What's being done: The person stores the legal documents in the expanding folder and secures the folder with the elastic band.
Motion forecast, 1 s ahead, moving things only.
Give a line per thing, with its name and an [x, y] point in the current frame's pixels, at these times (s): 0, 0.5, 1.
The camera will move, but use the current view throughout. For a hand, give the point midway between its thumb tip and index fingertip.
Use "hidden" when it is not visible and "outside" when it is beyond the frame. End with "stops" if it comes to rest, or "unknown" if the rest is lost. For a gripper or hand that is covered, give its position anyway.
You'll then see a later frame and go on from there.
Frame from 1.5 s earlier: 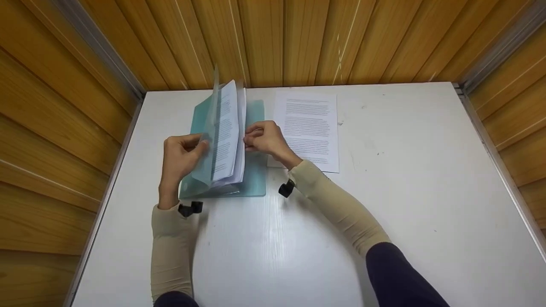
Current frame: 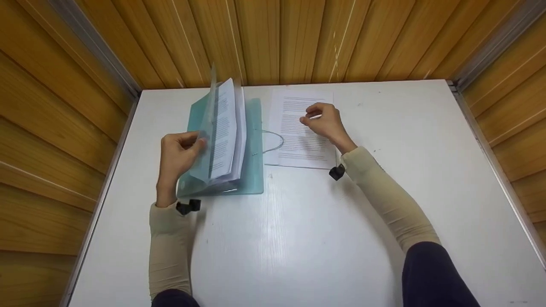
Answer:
right hand: [307, 119] [329, 120] [332, 126]

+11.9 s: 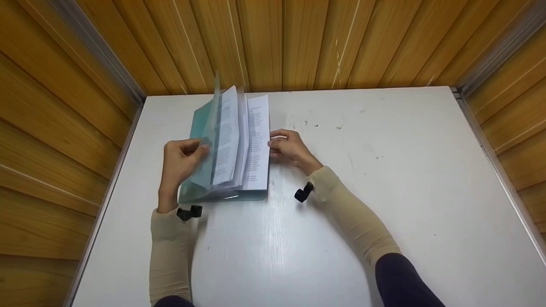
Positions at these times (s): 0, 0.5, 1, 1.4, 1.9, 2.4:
right hand: [272, 143] [266, 144] [261, 145] [257, 145] stops

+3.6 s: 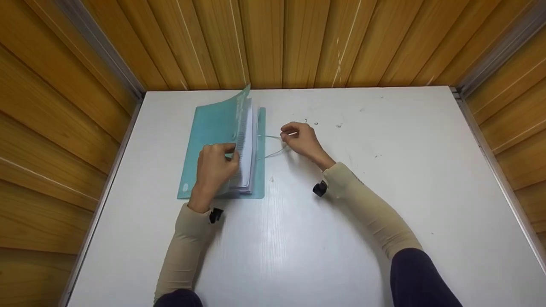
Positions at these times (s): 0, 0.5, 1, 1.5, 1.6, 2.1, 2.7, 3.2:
thin elastic band loop: [276, 146] [276, 146] [276, 146] [276, 146] [276, 146] [272, 144] [267, 144] [260, 144]
left hand: [241, 151] [247, 151] [247, 155] [248, 161] unknown
right hand: [286, 136] [296, 136] [294, 143] [291, 148] [291, 148] [282, 144] [272, 141] [259, 141]

